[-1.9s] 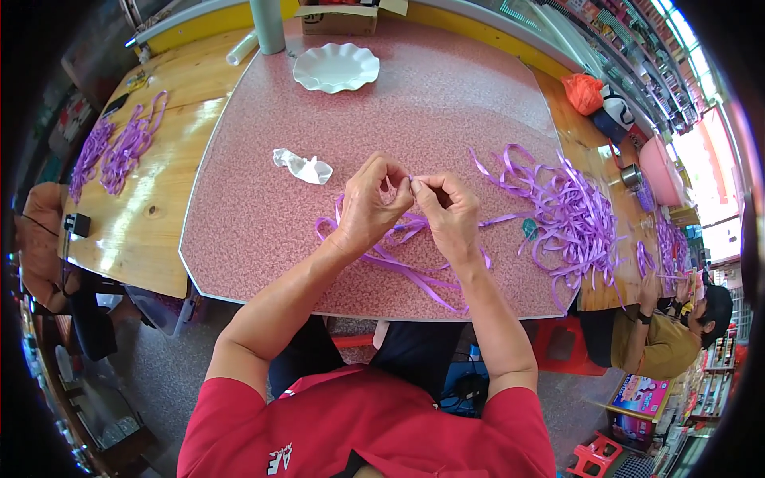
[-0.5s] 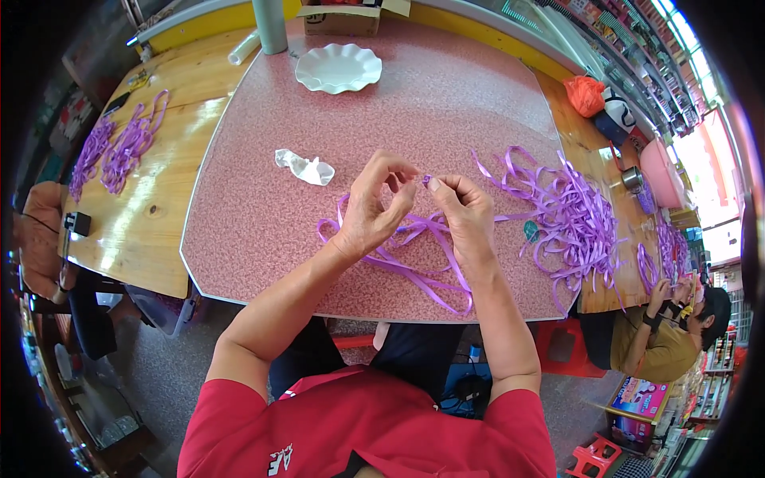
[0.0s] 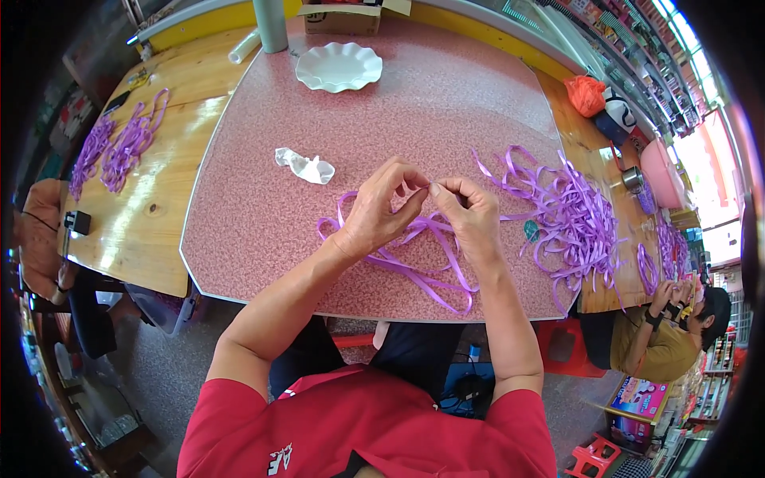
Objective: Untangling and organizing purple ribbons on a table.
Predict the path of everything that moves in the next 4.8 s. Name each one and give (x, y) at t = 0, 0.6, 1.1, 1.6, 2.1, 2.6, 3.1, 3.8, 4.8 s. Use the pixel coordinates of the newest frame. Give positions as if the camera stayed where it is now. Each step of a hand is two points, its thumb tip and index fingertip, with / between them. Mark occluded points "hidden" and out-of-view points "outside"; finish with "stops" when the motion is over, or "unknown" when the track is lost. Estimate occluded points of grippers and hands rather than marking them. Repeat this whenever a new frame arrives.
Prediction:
left hand: (423, 195)/(420, 182) (424, 197)/(420, 181) (422, 197)/(423, 187) (426, 196)/(420, 188) (428, 198)/(420, 191) (429, 199)/(424, 192) (430, 202)/(426, 194) (428, 202)/(422, 192) (416, 205)/(417, 198)
right hand: (434, 188)/(430, 190) (436, 189)/(433, 189) (437, 194)/(436, 193) (440, 198)/(439, 191) (442, 201)/(439, 194) (442, 198)/(437, 193) (443, 199)/(442, 197) (442, 197)/(441, 197) (441, 206)/(443, 210)

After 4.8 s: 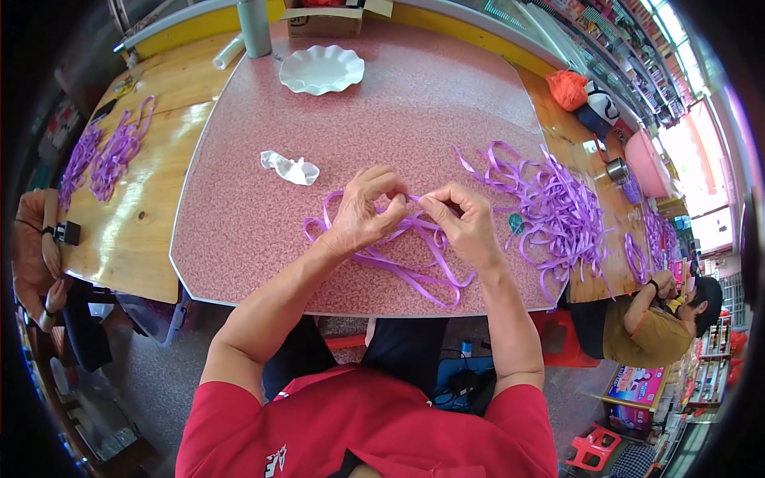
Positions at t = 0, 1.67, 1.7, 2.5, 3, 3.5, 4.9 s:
purple satin ribbon: (433, 227) (429, 229) (428, 228) (439, 202) (439, 198) (442, 203) (423, 209)
left hand: (400, 202)/(400, 196) (264, 252)/(263, 254) (260, 253)/(258, 254) (413, 128)/(404, 132) (304, 78)/(305, 78) (332, 71)/(327, 69) (369, 169)/(370, 153)
right hand: (424, 202)/(426, 206) (571, 172)/(565, 172) (568, 171)/(562, 171) (420, 144)/(414, 132) (419, 152)/(419, 153) (419, 159)/(420, 159) (405, 171)/(399, 178)

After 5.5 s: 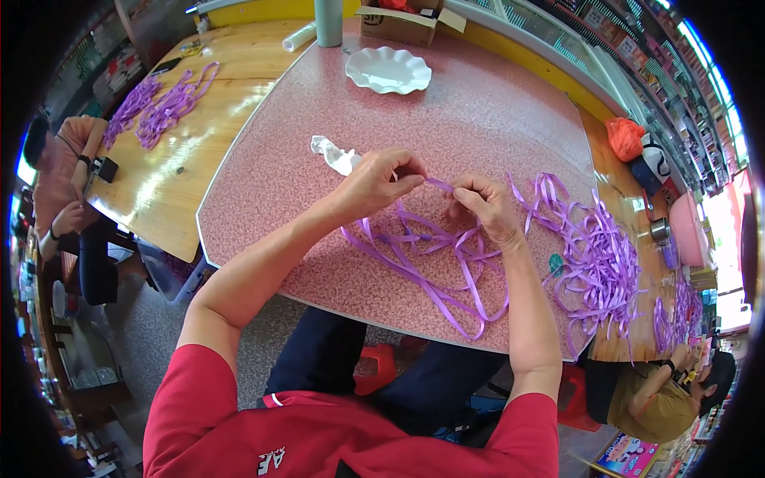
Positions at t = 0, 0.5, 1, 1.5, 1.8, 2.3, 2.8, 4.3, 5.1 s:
purple satin ribbon: (466, 227) (469, 239) (481, 237) (477, 238) (473, 238) (472, 242) (495, 259) (476, 289) (471, 294)
left hand: (420, 180)/(420, 174) (435, 183)/(432, 177) (422, 175)/(428, 153) (417, 175)/(422, 163) (426, 182)/(427, 168) (434, 198)/(423, 191) (442, 173)/(435, 187) (456, 269)/(452, 268) (449, 268)/(451, 264)
right hand: (459, 189)/(451, 190) (441, 191)/(438, 181) (450, 182)/(449, 181) (440, 192)/(440, 189) (446, 195)/(447, 189) (438, 199)/(443, 195) (455, 190)/(450, 182) (478, 254)/(477, 243) (461, 246)/(457, 257)

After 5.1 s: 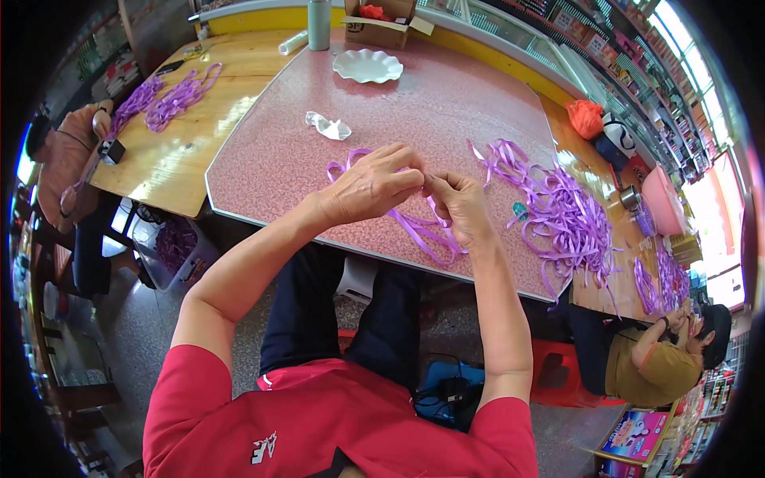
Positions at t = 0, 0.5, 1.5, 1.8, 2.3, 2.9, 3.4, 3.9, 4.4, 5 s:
left hand: (416, 192)/(416, 185) (408, 162)/(414, 168) (414, 166)/(416, 169) (413, 168)/(413, 171) (401, 155)/(403, 160) (401, 146)/(408, 164) (422, 167)/(420, 180) (417, 169)/(420, 169) (421, 194)/(427, 185) (415, 168)/(420, 172)
right hand: (425, 176)/(424, 189) (423, 178)/(426, 173) (422, 168)/(422, 170) (421, 171)/(419, 172) (429, 186)/(426, 178) (423, 176)/(425, 179) (435, 177)/(431, 169) (437, 178)/(435, 179) (434, 181)/(431, 194) (430, 190)/(431, 181)

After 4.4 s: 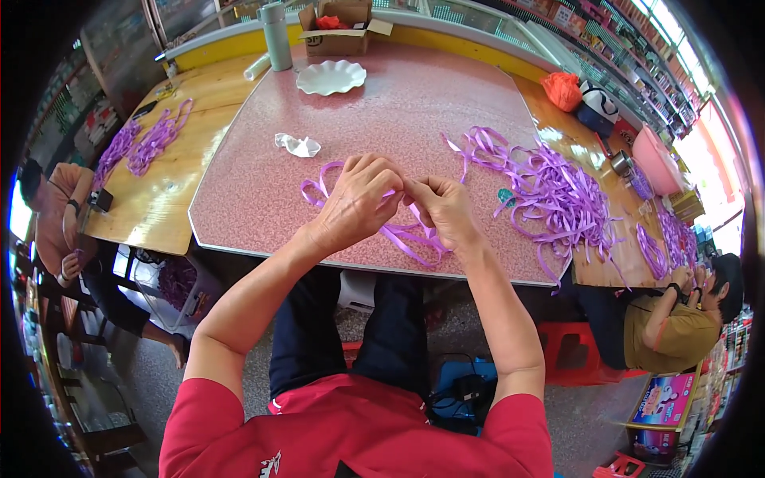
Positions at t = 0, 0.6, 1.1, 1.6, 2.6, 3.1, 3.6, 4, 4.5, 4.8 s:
purple satin ribbon: (418, 217) (414, 213) (409, 203) (414, 212) (409, 206) (410, 206) (416, 214) stops
left hand: (395, 198)/(399, 188) (385, 172)/(391, 176) (389, 178)/(392, 173) (398, 182)/(399, 186) (391, 192)/(398, 176) (393, 187)/(396, 174) (401, 186)/(397, 178) (400, 176)/(405, 179) (401, 182)/(400, 181) (398, 183)/(394, 182)
right hand: (407, 182)/(407, 196) (404, 193)/(401, 183) (403, 183)/(403, 175) (413, 182)/(411, 180) (412, 178)/(407, 186) (416, 177)/(412, 187) (409, 181)/(406, 175) (413, 178)/(408, 177) (413, 181)/(409, 179) (415, 189)/(414, 180)

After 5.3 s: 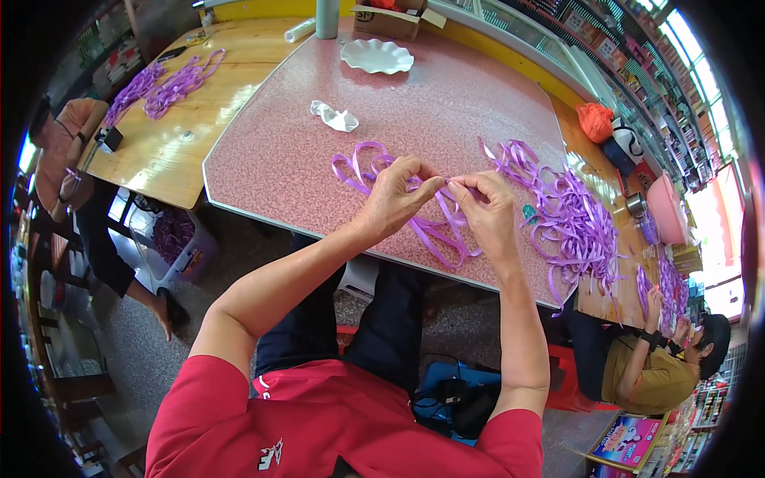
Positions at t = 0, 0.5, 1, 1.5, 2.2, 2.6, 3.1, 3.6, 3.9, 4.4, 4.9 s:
purple satin ribbon: (447, 213) (450, 215) (450, 219) (486, 229) (435, 183) (428, 175) (452, 215) (442, 184) (463, 164) (420, 167) (414, 171)
left hand: (440, 184)/(433, 181) (443, 189)/(439, 183) (443, 199)/(452, 180) (392, 210)/(397, 204) (333, 164)/(326, 161) (298, 153)/(292, 153) (432, 190)/(457, 157) (359, 159)/(362, 156) (379, 155)/(372, 161) (277, 142)/(273, 144) (239, 132)/(238, 140)
right hand: (455, 186)/(456, 180) (453, 186)/(453, 186) (451, 187)/(443, 194) (417, 214)/(420, 215) (491, 196)/(488, 183) (493, 193)/(496, 190) (443, 178)/(438, 171) (457, 188)/(453, 188) (488, 168)/(483, 170) (541, 209)/(539, 215) (565, 224)/(561, 223)

